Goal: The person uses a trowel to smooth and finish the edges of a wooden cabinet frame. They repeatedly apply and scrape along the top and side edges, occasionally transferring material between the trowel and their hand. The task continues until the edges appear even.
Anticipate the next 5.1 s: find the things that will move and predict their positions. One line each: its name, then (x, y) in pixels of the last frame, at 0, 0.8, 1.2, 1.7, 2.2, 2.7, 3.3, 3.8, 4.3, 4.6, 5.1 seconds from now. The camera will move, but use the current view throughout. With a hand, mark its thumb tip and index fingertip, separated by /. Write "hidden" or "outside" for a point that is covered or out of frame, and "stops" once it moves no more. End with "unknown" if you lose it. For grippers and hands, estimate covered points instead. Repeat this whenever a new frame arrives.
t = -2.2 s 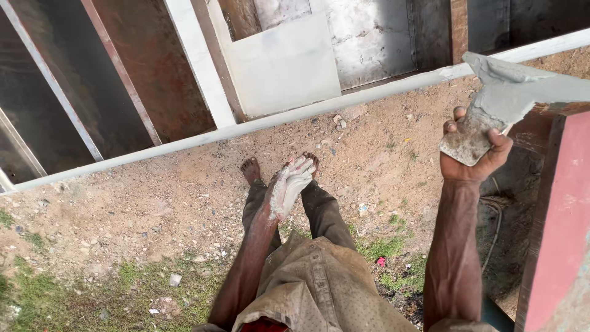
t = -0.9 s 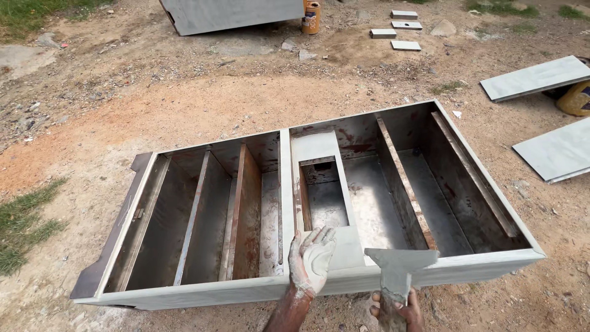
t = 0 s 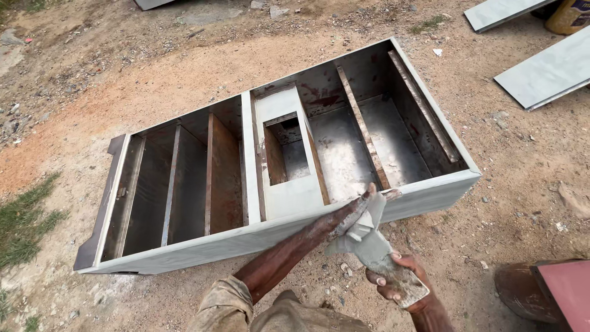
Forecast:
T-shaped putty trowel: (373, 249) (396, 233) (371, 216) (409, 238) (415, 238) (390, 227) (395, 223) (394, 215) (389, 210) (393, 226) (390, 211)
left hand: (368, 190)/(390, 198) (343, 158)/(380, 174) (341, 190)/(373, 191) (356, 192)/(379, 197) (329, 237)/(343, 246) (302, 289)/(319, 296) (310, 287)/(327, 295) (312, 280)/(331, 288) (300, 278)/(318, 284) (301, 274)/(319, 280) (305, 268)/(323, 276)
right hand: (391, 256)/(363, 254) (424, 251)/(385, 235) (378, 256)/(378, 220) (426, 260)/(416, 230) (415, 258)/(418, 240) (384, 249)/(392, 232) (391, 245)/(397, 228) (397, 248)/(398, 223) (393, 238)/(393, 214) (395, 249)/(395, 230) (395, 239)/(393, 215)

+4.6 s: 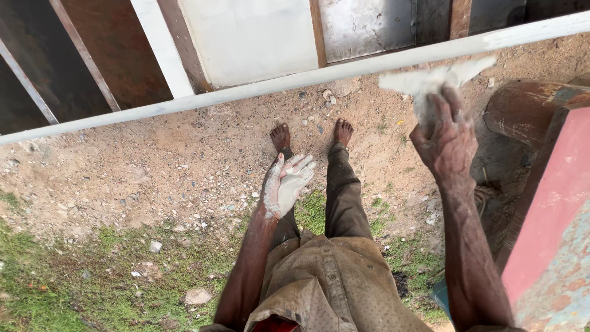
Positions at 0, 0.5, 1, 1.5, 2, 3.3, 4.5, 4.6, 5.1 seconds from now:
T-shaped putty trowel: (433, 85) (445, 63) (423, 126) (478, 64) (480, 66) (480, 75) (487, 56) (490, 53) (478, 104)
left hand: (278, 154)/(302, 154) (283, 151)/(308, 150) (283, 146)/(309, 145) (300, 153)/(320, 155) (315, 154)/(334, 154) (310, 148)/(331, 147) (316, 143)/(339, 141) (313, 142)/(335, 141) (317, 139)/(341, 137)
right hand: (422, 124)/(435, 94) (432, 116)/(449, 73) (418, 153)/(428, 126) (454, 93)/(481, 72) (452, 109)/(481, 83) (464, 128)/(481, 93) (471, 111)/(493, 71) (469, 108)/(493, 63) (468, 135)/(484, 107)

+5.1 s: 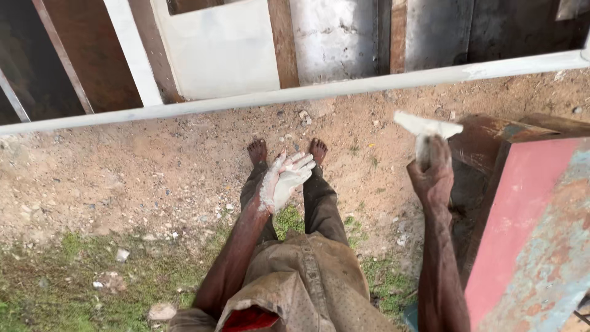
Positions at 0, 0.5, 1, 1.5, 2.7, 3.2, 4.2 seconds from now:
T-shaped putty trowel: (426, 132) (454, 88) (459, 90) (468, 90) (466, 84) (433, 145) (361, 184)
left hand: (281, 154)/(305, 154) (288, 165)/(307, 165) (304, 165)/(322, 166) (310, 160)/(330, 162) (306, 153)/(327, 154) (305, 152)/(325, 154) (322, 139)/(352, 121)
right hand: (418, 159)/(430, 135) (433, 111)/(457, 100) (439, 126)/(462, 106) (451, 141)/(472, 108) (451, 130)/(471, 94) (429, 165)/(435, 141) (372, 227)/(369, 190)

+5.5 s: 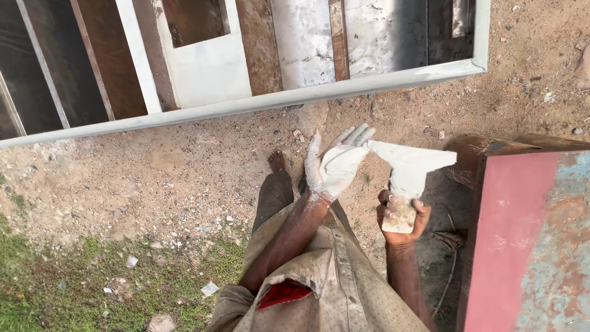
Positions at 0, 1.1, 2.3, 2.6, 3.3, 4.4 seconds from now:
T-shaped putty trowel: (408, 173) (410, 107) (418, 91) (418, 90) (448, 122) (435, 105)
left hand: (316, 128)/(355, 122) (279, 167)/(293, 168) (289, 156)/(305, 155) (277, 153)/(295, 154) (293, 148)/(310, 149) (294, 156)/(310, 158)
right hand: (420, 202)/(407, 174) (395, 140)/(411, 118) (413, 133)/(424, 100) (411, 130)/(422, 96) (433, 159)/(450, 135) (416, 139)/(435, 115)

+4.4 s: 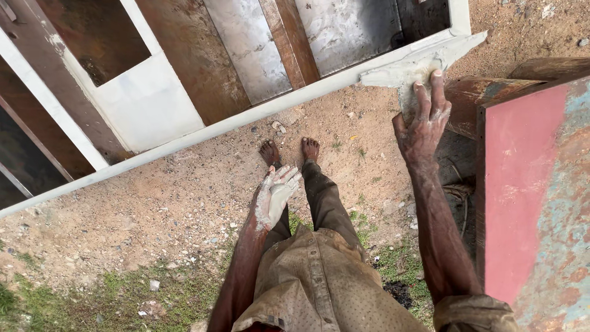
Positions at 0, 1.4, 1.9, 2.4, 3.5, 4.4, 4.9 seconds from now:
T-shaped putty trowel: (418, 74) (448, 81) (437, 59) (444, 66) (440, 64) (444, 116) (346, 174)
left hand: (271, 170)/(290, 165) (271, 156)/(294, 152) (267, 158)/(290, 155) (279, 153)/(298, 147) (277, 150)/(298, 141) (286, 143)/(307, 132) (306, 130)/(341, 109)
right hand: (403, 118)/(419, 88) (433, 126)/(450, 95) (428, 111)/(442, 74) (433, 114)/(455, 80) (425, 111)/(446, 76) (433, 149)/(447, 121) (356, 221)/(354, 183)

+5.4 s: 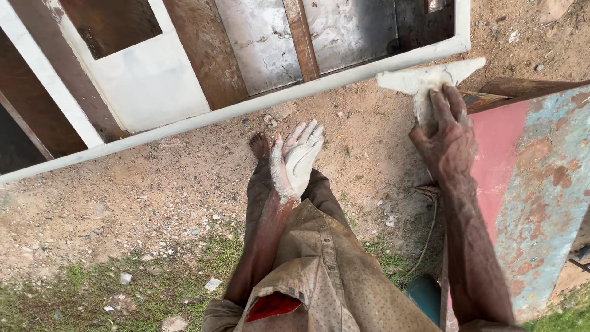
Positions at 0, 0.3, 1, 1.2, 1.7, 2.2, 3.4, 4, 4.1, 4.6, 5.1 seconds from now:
T-shaped putty trowel: (431, 85) (424, 68) (395, 105) (328, 106) (455, 69) (406, 166) (429, 133) (385, 69) (421, 58) (446, 147) (434, 97)
left hand: (277, 135)/(306, 121) (254, 160)/(277, 149) (260, 147)/(286, 138) (250, 152)/(273, 143) (268, 143)/(293, 130) (314, 121)/(355, 110) (263, 109)/(305, 106) (241, 131)/(280, 115) (246, 123)/(285, 108) (343, 94)/(395, 91) (277, 106)/(313, 100)
right hand: (419, 130)/(438, 95) (413, 114)/(428, 72) (410, 152)/(404, 111) (364, 142)/(342, 104) (478, 103)/(465, 70) (404, 198)/(394, 166) (426, 177)/(436, 130) (406, 102)/(390, 67) (442, 95)/(430, 58) (466, 183)/(447, 150) (428, 146)/(439, 105)

